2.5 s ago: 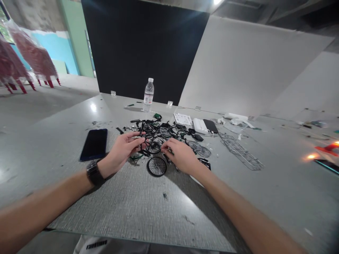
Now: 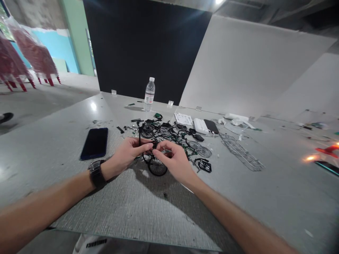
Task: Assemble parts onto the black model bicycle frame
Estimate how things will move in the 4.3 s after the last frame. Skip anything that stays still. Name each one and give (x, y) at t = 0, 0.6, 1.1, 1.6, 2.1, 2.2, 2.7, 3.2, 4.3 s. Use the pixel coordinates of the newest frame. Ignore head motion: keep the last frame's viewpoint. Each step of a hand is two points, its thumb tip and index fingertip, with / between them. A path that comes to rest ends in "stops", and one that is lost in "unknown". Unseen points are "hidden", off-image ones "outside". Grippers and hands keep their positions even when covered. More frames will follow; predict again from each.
black model bicycle frame: (146, 146) (144, 146) (143, 147) (139, 145) (138, 147) (138, 147) (134, 143) stops
left hand: (155, 145)/(155, 145) (156, 146)/(157, 146) (156, 147)/(155, 147) (154, 140)/(151, 143) (150, 137)/(148, 143) (151, 139)/(149, 144) (148, 137)/(145, 138) stops
right hand: (154, 149)/(156, 153) (152, 149)/(156, 149) (151, 151)/(155, 150) (162, 141)/(162, 148) (168, 137)/(164, 145) (166, 139)/(164, 147) (169, 144)/(165, 145) (162, 153)/(158, 156) (174, 163)/(168, 167)

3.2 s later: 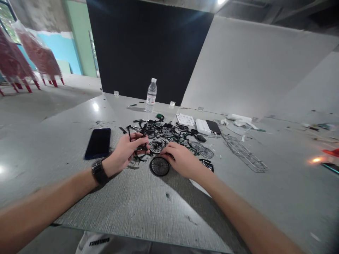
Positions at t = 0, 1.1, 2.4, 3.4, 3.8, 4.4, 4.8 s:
black model bicycle frame: (137, 143) (138, 143) (138, 143) (138, 143) (138, 143) (145, 145) (147, 145)
left hand: (150, 137)/(147, 139) (151, 138)/(147, 139) (152, 139)/(148, 139) (152, 139)/(148, 140) (153, 140)/(149, 141) (156, 148)/(155, 146) (156, 147)/(156, 146)
right hand: (165, 153)/(161, 157) (177, 163)/(170, 167) (170, 164)/(162, 167) (175, 164)/(162, 168) (170, 157)/(162, 159) (159, 147)/(156, 146) (158, 145)/(155, 146)

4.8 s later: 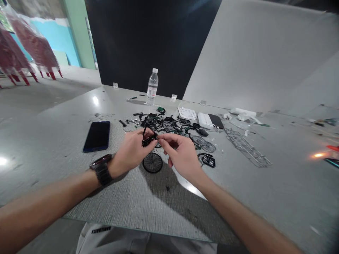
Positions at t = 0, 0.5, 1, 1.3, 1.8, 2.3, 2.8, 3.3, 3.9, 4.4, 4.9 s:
left hand: (157, 140)/(157, 139) (155, 138)/(153, 138) (153, 137)/(153, 137) (154, 137)/(153, 136) (154, 138)/(154, 136) (154, 137)/(153, 136) (165, 144)/(159, 144) (167, 146)/(161, 148) (166, 149)/(161, 149) (166, 151)/(159, 150) (164, 146)/(158, 146)
right hand: (160, 139)/(156, 140) (158, 141)/(160, 139) (158, 142)/(160, 139) (160, 138)/(159, 142) (159, 140)/(160, 146) (165, 140)/(157, 134) (165, 137)/(157, 133) (167, 138)/(154, 130) (167, 138)/(156, 132) (165, 139)/(156, 138) (161, 143)/(160, 142)

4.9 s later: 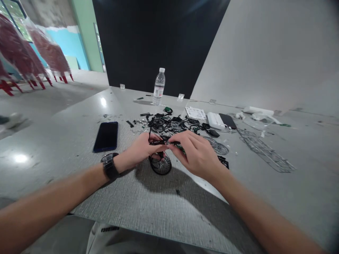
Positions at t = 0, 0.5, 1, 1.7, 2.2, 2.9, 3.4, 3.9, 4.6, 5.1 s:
black model bicycle frame: (155, 142) (152, 137) (153, 134) (150, 134) (155, 136) (159, 138) (147, 134) (143, 128) stops
small black screwdriver: (178, 145) (170, 140) (167, 138) (172, 141) (175, 143) (182, 142) (182, 145) (182, 147) (175, 154) hidden
left hand: (174, 148)/(167, 148) (162, 139)/(159, 137) (159, 137)/(158, 136) (161, 131)/(159, 134) (152, 122)/(160, 130) (160, 129)/(165, 133) (163, 132)/(158, 139) (158, 127)/(153, 133) stops
right hand: (171, 145)/(170, 144) (171, 142)/(175, 145) (169, 141)/(172, 150) (173, 135)/(177, 151) (164, 148)/(177, 152) (169, 142)/(181, 148) (186, 130)/(179, 140) (177, 144)/(171, 145) (170, 157)/(166, 154) (167, 152)/(164, 152)

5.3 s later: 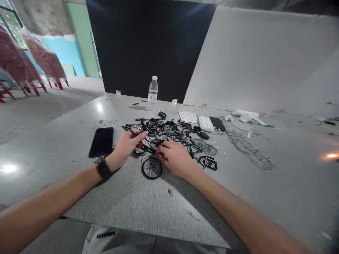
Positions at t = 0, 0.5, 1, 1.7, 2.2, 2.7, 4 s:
black model bicycle frame: (136, 132) (136, 132) (136, 131) (136, 130) (127, 121) (126, 119) (122, 116)
small black screwdriver: hidden hidden hidden (186, 142) (176, 151) (175, 147) (144, 127)
left hand: (149, 132)/(145, 139) (149, 132)/(145, 139) (148, 132)/(145, 139) (149, 132)/(144, 139) (138, 121)/(134, 127) (135, 118)/(132, 123) (132, 114)/(129, 119)
right hand: (158, 154)/(157, 154) (161, 153)/(160, 153) (163, 154)/(156, 155) (181, 143)/(177, 141) (169, 152)/(170, 152) (172, 146)/(170, 147) (140, 133)/(142, 132)

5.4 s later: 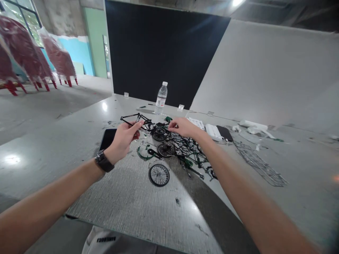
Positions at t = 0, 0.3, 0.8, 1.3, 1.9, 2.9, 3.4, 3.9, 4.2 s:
black model bicycle frame: (136, 121) (138, 123) (138, 123) (138, 123) (143, 128) (151, 143) stops
small black screwdriver: hidden hidden hidden hidden hidden (181, 157) (175, 164) (181, 160) (182, 160)
left hand: (146, 120)/(142, 126) (148, 123)/(144, 129) (148, 124)/(144, 129) (148, 124)/(144, 129) (152, 128)/(150, 134) (163, 143)/(160, 150) (160, 139)/(156, 146) stops
right hand: (168, 130)/(168, 132) (175, 141)/(173, 142) (173, 136)/(173, 139) (174, 133)/(174, 136) (175, 131)/(171, 129) (170, 153)/(166, 156) (169, 164)/(165, 168) (171, 156)/(167, 158) (169, 152)/(166, 155)

